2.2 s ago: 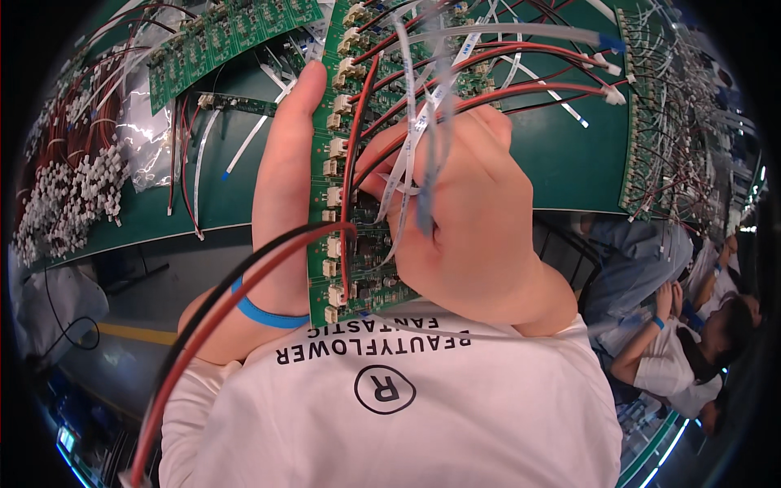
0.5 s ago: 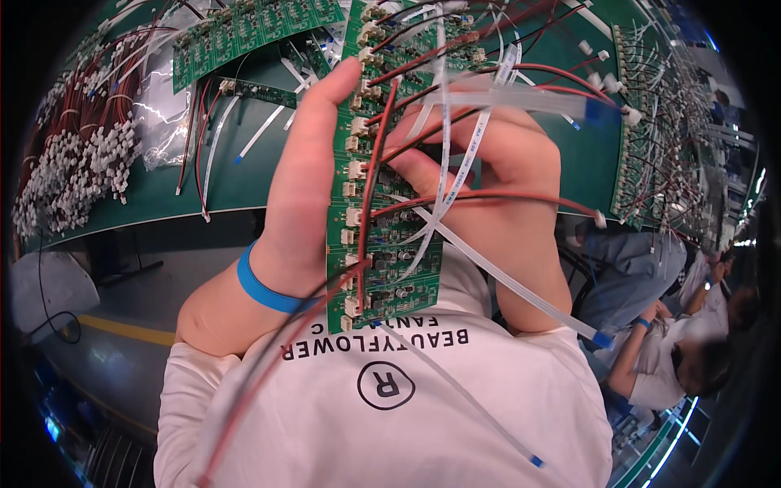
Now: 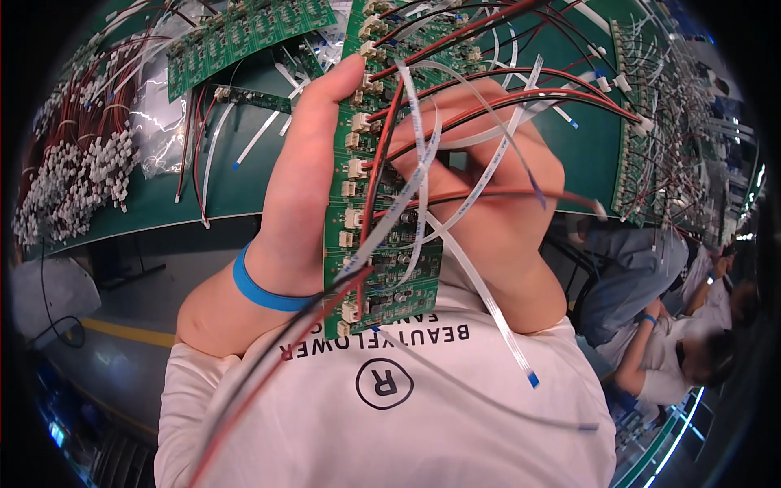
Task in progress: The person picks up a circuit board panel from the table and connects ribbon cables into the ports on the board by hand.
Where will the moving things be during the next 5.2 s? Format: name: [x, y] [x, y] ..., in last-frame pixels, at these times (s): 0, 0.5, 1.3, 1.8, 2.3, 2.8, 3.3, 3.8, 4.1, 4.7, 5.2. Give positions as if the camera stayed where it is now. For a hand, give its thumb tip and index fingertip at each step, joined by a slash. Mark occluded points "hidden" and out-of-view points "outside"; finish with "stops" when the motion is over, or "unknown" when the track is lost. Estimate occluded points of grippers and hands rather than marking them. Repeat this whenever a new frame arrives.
green circuit board panel with wires: [388, 171] [379, 138] [366, 136] [366, 164] [370, 179] [371, 178] [375, 181] [377, 177] [382, 172] [387, 174] [380, 176]
white ribbon cable with blue tips: [478, 287] [390, 336] [358, 197] [508, 188] [547, 161] [561, 154] [535, 151] [478, 156] [487, 167] [476, 179] [516, 246]
white ribbon cable with blue tips: [488, 134] [588, 116] [561, 187] [480, 118] [494, 108] [502, 110] [462, 84] [451, 85] [477, 105] [451, 319] [469, 281]
white ribbon cable with blue tips: hidden hidden hidden hidden hidden hidden hidden hidden hidden [420, 177] [330, 123]
left hand: [319, 68]/[420, 73] [282, 59]/[415, 64] [288, 51]/[418, 45] [275, 96]/[326, 52] [287, 94]/[343, 86] [309, 85]/[368, 91] [311, 79]/[373, 96] [345, 69]/[403, 107] [324, 113]/[409, 75] [359, 123]/[380, 88] [358, 116]/[382, 81]
right hand: [400, 167]/[405, 153] [490, 146]/[500, 120] [483, 188]/[488, 165] [397, 167]/[400, 147] [389, 152]/[394, 139] [396, 145]/[403, 141] [405, 162]/[386, 153] [408, 170]/[379, 146] [405, 177]/[389, 163] [413, 157]/[410, 128] [410, 152]/[407, 139]

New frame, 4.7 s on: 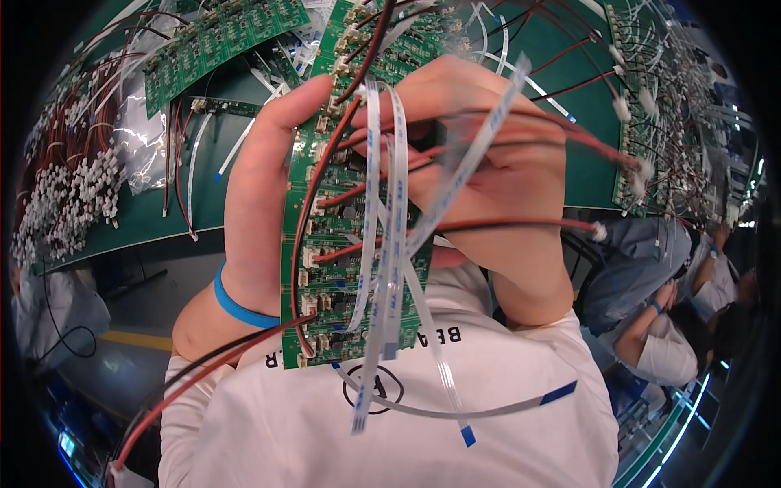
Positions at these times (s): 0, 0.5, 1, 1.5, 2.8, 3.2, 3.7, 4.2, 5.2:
green circuit board panel with wires: [360, 183] [357, 183] [352, 172] [370, 175] [342, 146] [329, 154] [333, 156] stops
white ribbon cable with blue tips: [458, 183] [507, 252] [493, 253] [503, 370] hidden hidden [478, 380] [448, 360] [444, 326]
white ribbon cable with blue tips: [433, 335] [456, 291] [419, 322] [417, 324] hidden hidden [402, 317] [400, 302] [404, 279]
white ribbon cable with blue tips: [397, 183] [298, 132] [461, 183] [455, 209] hidden [590, 162] [488, 175] [502, 212] [510, 199]
left hand: [324, 132]/[350, 89] [327, 121]/[356, 79] [290, 89]/[367, 99] [341, 138]/[329, 62] [188, 112]/[214, 92] [194, 116]/[232, 78] [230, 91]/[332, 74] [248, 79]/[363, 87] [274, 62]/[384, 84]
right hand: [388, 162]/[382, 131] [386, 156]/[380, 143] [384, 163]/[378, 157] [409, 191]/[392, 158] [495, 146]/[452, 89] [479, 163]/[479, 113] [368, 145]/[378, 138] [373, 146]/[371, 142] [381, 146]/[380, 124]

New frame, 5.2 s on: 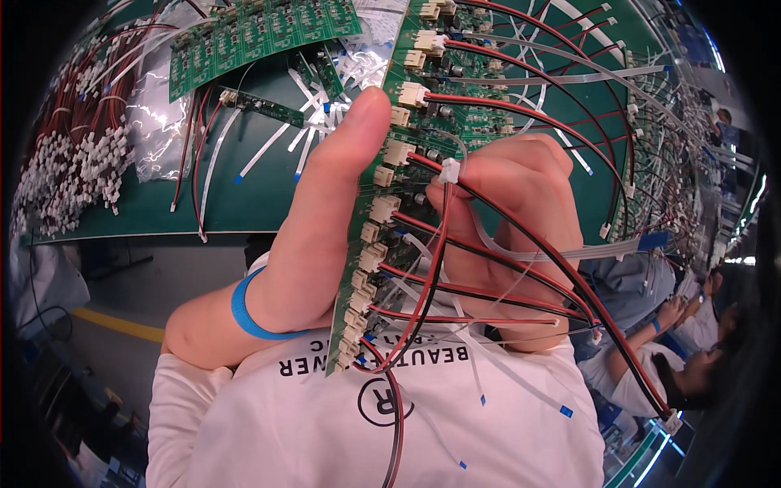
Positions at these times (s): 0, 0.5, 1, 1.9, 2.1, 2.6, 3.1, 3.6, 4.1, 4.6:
green circuit board panel with wires: [403, 195] [416, 182] [407, 172] [407, 164] [403, 166] [402, 182] [400, 184] [404, 180] [420, 183] [415, 184]
white ribbon cable with blue tips: [494, 360] [506, 345] [503, 316] [496, 306] [500, 324] [507, 343] [505, 346] [499, 323] [528, 304] [525, 303]
white ribbon cable with blue tips: [461, 317] [471, 304] [468, 280] [456, 264] [453, 269] [457, 290] [456, 291] [459, 278] [483, 294] [483, 277]
white ribbon cable with blue tips: [549, 254] [555, 252] [532, 230] [544, 191] [548, 189] [553, 181] [555, 189] [552, 181] [541, 187] [527, 220]
left hand: [358, 78]/[461, 130] [346, 77]/[465, 116] [344, 85]/[462, 115] [345, 89]/[425, 74] [363, 92]/[430, 70] [350, 118]/[399, 75] [367, 102]/[394, 90] [367, 108]/[434, 92] [371, 93]/[463, 120] [374, 95]/[467, 143]
right hand: [433, 182]/[451, 169] [433, 212]/[461, 178] [432, 173]/[450, 148] [427, 173]/[440, 144] [414, 170]/[432, 155] [413, 183]/[446, 159] [417, 183]/[443, 167] [423, 171]/[428, 149] [416, 184]/[438, 164] [417, 199]/[427, 176]

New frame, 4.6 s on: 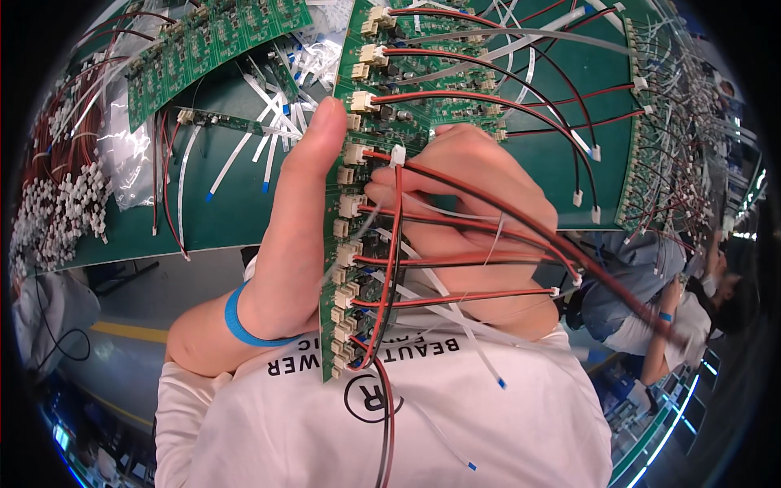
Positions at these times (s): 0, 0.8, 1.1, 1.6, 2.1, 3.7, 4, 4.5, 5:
green circuit board panel with wires: [369, 201] [379, 211] [379, 220] [383, 246] [363, 211] [393, 230] [401, 235] [391, 234] [383, 226]
white ribbon cable with blue tips: [500, 335] [481, 383] [507, 373] hidden hidden [446, 463] [455, 455] [465, 431] [465, 422]
white ribbon cable with blue tips: [451, 305] [431, 335] [434, 342] [450, 338] hidden [409, 388] [423, 389] [426, 381] [420, 364]
white ribbon cable with blue tips: [512, 226] [534, 257] [526, 315] [517, 252] hidden [535, 353] [496, 360] [518, 332] [529, 317]
white ribbon cable with blue tips: hidden [445, 205] [438, 210] [550, 126] [578, 98] [559, 264] [558, 250] [564, 254] [567, 229]
white ribbon cable with blue tips: hidden hidden hidden hidden hidden [606, 108] [619, 121] [580, 98] [558, 85]
left hand: [311, 102]/[429, 144] [347, 92]/[445, 114] [366, 88]/[470, 105] [360, 100]/[501, 114] [286, 57]/[446, 92] [268, 108]/[437, 89] [269, 126]/[441, 104] [297, 111]/[448, 114] [293, 104]/[419, 97]
right hand: [384, 207]/[390, 184] [411, 150]/[403, 144] [406, 142]/[408, 135] [428, 123]/[427, 104] [510, 142]/[511, 121] [431, 200]/[456, 191] [435, 189]/[456, 190] [414, 186]/[432, 168] [401, 173]/[412, 163]

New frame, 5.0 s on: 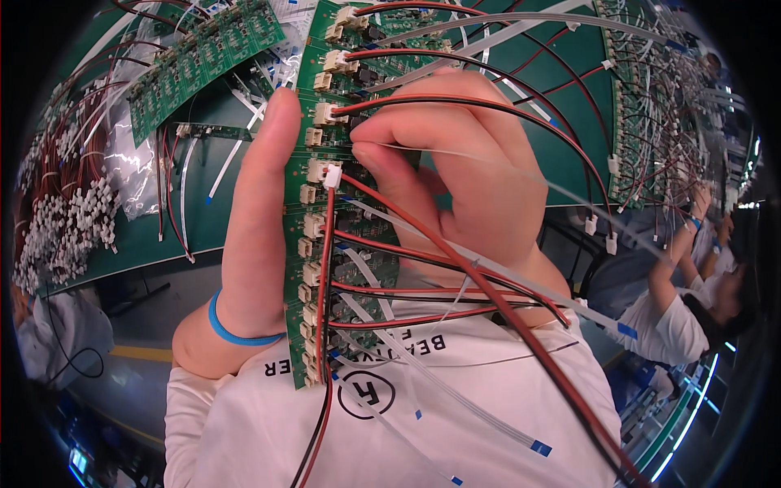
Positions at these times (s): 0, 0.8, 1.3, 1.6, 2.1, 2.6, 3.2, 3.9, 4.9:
green circuit board panel with wires: [344, 195] [348, 206] [347, 217] [342, 209] [342, 208] [337, 198] [343, 210] [357, 192] [356, 192]
white ribbon cable with blue tips: [445, 388] [462, 375] [467, 368] [461, 385] [446, 388] [440, 387] [463, 374] [449, 383] [443, 389]
white ribbon cable with blue tips: [393, 327] [404, 328] [408, 334] [400, 330] [391, 337] [391, 333] [406, 326] [399, 325] [397, 341]
white ribbon cable with blue tips: [500, 271] [492, 260] [497, 268] [497, 226] [476, 300] [471, 292] [505, 213] [490, 276] [485, 309]
white ribbon cable with blue tips: [525, 177] [497, 104] [496, 135] [512, 205] [493, 166] [507, 172] [520, 178] [522, 118] [540, 176]
white ribbon cable with blue tips: [482, 44] [433, 49] [428, 49] [443, 45] [492, 55] [472, 41] [433, 46] [469, 35] [500, 39]
left hand: [259, 102]/[362, 82] [291, 102]/[388, 108] [300, 120]/[388, 133] [270, 118]/[384, 117] [260, 116]/[379, 133] [259, 118]/[386, 120] [278, 112]/[403, 108] [289, 94]/[412, 123] [306, 57]/[399, 61]
right hand: [359, 150]/[360, 135] [363, 155]/[380, 152] [363, 172]/[364, 163] [367, 191]/[373, 150] [377, 198]/[377, 171] [363, 173]/[366, 158] [373, 162]/[378, 164] [398, 121]/[395, 86] [391, 113]/[388, 103]

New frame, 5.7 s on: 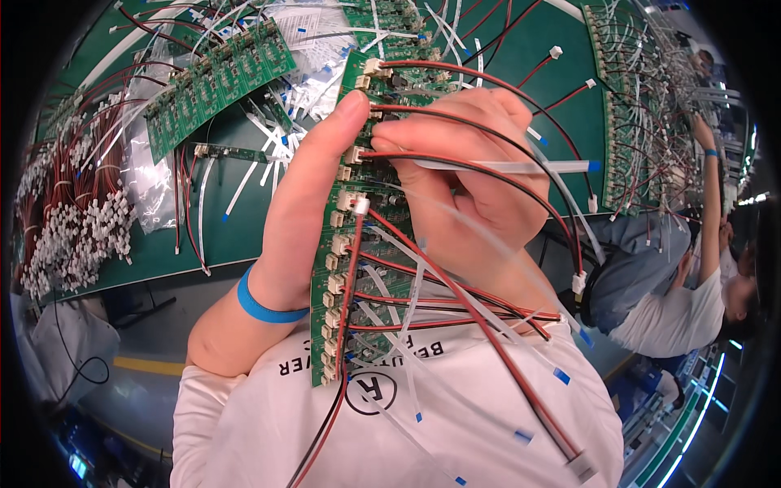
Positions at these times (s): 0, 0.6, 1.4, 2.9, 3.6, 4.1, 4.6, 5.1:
green circuit board panel with wires: [366, 213] [328, 178] [365, 170] [356, 215] [357, 210] [360, 223] [360, 229] [370, 235]
white ribbon cable with blue tips: [482, 305] hidden hidden [427, 344] [455, 330] [465, 313] [473, 301] [478, 342]
white ribbon cable with blue tips: [494, 242] hidden hidden [476, 304] [512, 208] [524, 162] [508, 151] [497, 288]
white ribbon cable with blue tips: [500, 166] [538, 122] [528, 119] [519, 173] [508, 149] [471, 141] [487, 149] [510, 155]
left hand: [329, 94]/[415, 95] [236, 96]/[401, 91] [278, 107]/[403, 105] [265, 105]/[356, 89] [290, 97]/[387, 92] [305, 101]/[399, 106] [304, 101]/[418, 109] [288, 108]/[413, 139]
right hand: [393, 138]/[390, 133] [500, 121]/[482, 121] [465, 144]/[467, 113] [403, 161]/[405, 137] [393, 150]/[398, 132] [388, 152]/[386, 145] [386, 161]/[384, 152] [400, 193]/[408, 170]

